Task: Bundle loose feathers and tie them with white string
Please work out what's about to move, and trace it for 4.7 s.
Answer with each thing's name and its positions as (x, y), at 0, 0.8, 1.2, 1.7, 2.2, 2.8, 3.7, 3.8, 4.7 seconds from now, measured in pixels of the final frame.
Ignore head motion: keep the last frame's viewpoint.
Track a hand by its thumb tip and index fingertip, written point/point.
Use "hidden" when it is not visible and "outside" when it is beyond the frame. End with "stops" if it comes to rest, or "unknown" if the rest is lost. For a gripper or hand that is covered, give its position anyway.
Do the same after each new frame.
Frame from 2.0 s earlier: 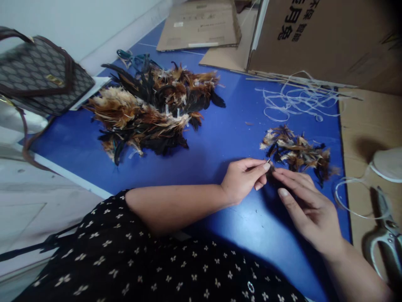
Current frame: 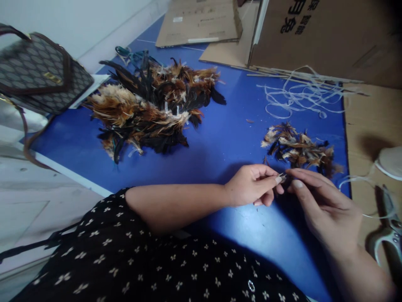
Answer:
small bunch of brown and black feathers: (280, 179) (280, 181) (279, 184) (279, 186) (283, 188) (273, 165) (277, 171) (271, 164) (273, 174)
left hand: (287, 177)/(281, 187) (298, 184)/(282, 189) (296, 189)/(279, 192) (294, 190)/(279, 195) (292, 192)/(278, 195) (280, 165)/(276, 170) (284, 168)/(281, 172) (278, 156)/(274, 161) (289, 169)/(274, 174)
right hand: (292, 184)/(289, 173) (285, 185)/(283, 179) (285, 190)/(283, 181) (288, 190)/(282, 185) (295, 169)/(289, 163) (305, 163)/(302, 164) (278, 180)/(279, 181) (284, 178)/(285, 179) unknown

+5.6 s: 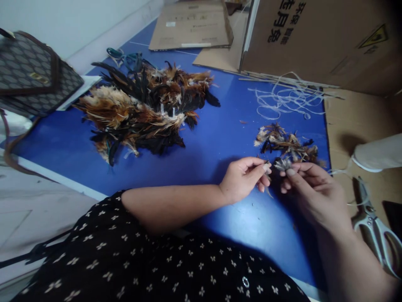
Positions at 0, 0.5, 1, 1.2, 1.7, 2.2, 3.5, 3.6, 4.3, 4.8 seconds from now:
small bunch of brown and black feathers: (267, 172) (272, 169) (269, 168) (268, 169) (266, 168) (268, 169) (266, 169) (266, 168) (267, 172) (269, 182)
left hand: (274, 164)/(270, 171) (280, 171)/(275, 173) (280, 170)/(272, 176) (273, 166)/(269, 178) (266, 165)/(266, 176) (277, 168)/(266, 179) (274, 166)/(267, 176) (272, 165)/(266, 176) (277, 169)/(274, 172) (283, 177)/(278, 180)
right hand: (287, 170)/(288, 169) (278, 171)/(279, 170) (274, 172)/(274, 171) (274, 172)/(274, 173) (277, 170)/(276, 171) (271, 173)/(270, 176) (273, 171)/(271, 179) (274, 172)/(271, 179) (268, 173)/(266, 175) (268, 184)/(267, 186)

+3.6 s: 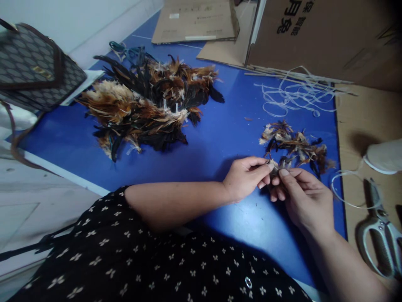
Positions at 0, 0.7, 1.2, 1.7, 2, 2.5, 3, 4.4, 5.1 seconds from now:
small bunch of brown and black feathers: (272, 168) (273, 171) (275, 182) (274, 183) (274, 184) (276, 188) (275, 195) (288, 188) (266, 166)
left hand: (279, 165)/(272, 176) (284, 169)/(280, 172) (291, 177)/(284, 180) (292, 176)/(281, 185) (291, 175)/(281, 187) (298, 184)/(281, 193) (295, 194)/(279, 200) (298, 194)/(292, 194) (275, 154)/(273, 156)
right hand: (280, 171)/(277, 179) (274, 173)/(271, 174) (274, 184)/(272, 186) (285, 178)/(284, 164) (283, 178)/(280, 165) (286, 180)/(282, 174) (279, 185)/(277, 184) (272, 152)/(277, 156) (280, 171)/(280, 176)

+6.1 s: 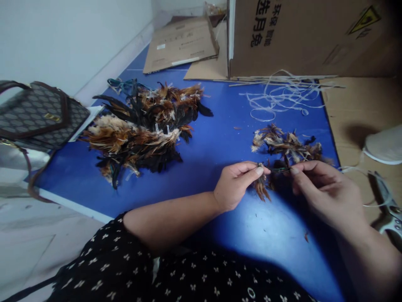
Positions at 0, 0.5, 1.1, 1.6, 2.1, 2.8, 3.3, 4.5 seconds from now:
small bunch of brown and black feathers: (261, 180) (256, 176) (263, 181) (265, 182) (262, 179) (271, 196) (257, 183) (264, 185)
left hand: (265, 168)/(268, 170) (262, 163)/(263, 166) (266, 170)/(268, 171) (269, 172)/(272, 173) (265, 170)/(268, 173) (291, 196)/(272, 203) (269, 170)/(265, 177) (275, 176)/(271, 182)
right hand: (290, 168)/(290, 171) (298, 167)/(296, 161) (272, 179)/(273, 181) (269, 179)/(267, 183) (275, 178)/(271, 183) (279, 181)/(276, 190) (273, 166)/(271, 147) (291, 171)/(288, 174)

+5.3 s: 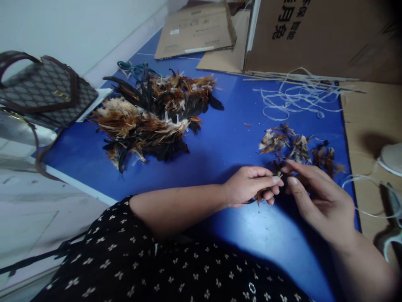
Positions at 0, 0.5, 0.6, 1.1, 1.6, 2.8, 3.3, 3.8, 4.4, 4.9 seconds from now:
small bunch of brown and black feathers: (271, 185) (274, 189) (274, 192) (279, 197) (272, 186) (277, 181) (276, 179) (276, 181) (273, 178) (284, 190)
left hand: (287, 179)/(282, 185) (292, 187)/(278, 194) (298, 195)/(280, 200) (300, 197)/(289, 206) (287, 178)/(280, 188) (281, 181)/(282, 185) (282, 179)/(280, 186) (283, 180)/(280, 188) (282, 174)/(279, 183) (285, 193)/(291, 195)
right hand: (288, 182)/(284, 164) (288, 190)/(278, 179) (287, 191)/(278, 183) (295, 182)/(289, 187) (300, 171)/(299, 172) (287, 188)/(286, 190) (290, 183)/(286, 174) (297, 182)/(292, 174) (311, 169)/(309, 170) (295, 178)/(292, 175)

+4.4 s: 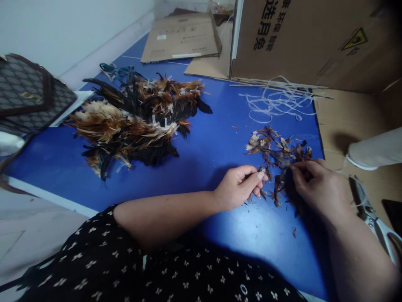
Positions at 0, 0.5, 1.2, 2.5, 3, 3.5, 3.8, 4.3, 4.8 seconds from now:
small bunch of brown and black feathers: (260, 177) (269, 187) (263, 183) (255, 170) (255, 172) (264, 182) (263, 182) (263, 182) (259, 175)
left hand: (267, 172)/(265, 181) (271, 190)/(276, 191) (267, 184)/(262, 195) (260, 166)/(260, 173) (260, 166)/(261, 173) (271, 179)/(271, 184) (270, 177)/(273, 184) (266, 180)/(262, 192) (262, 171)/(261, 182)
right hand: (293, 167)/(292, 168) (280, 175)/(276, 173) (275, 191)/(268, 182) (306, 161)/(301, 164) (275, 180)/(285, 187) (288, 168)/(288, 168) (281, 172)/(280, 171) (274, 186)/(266, 177) (273, 174)/(271, 173)

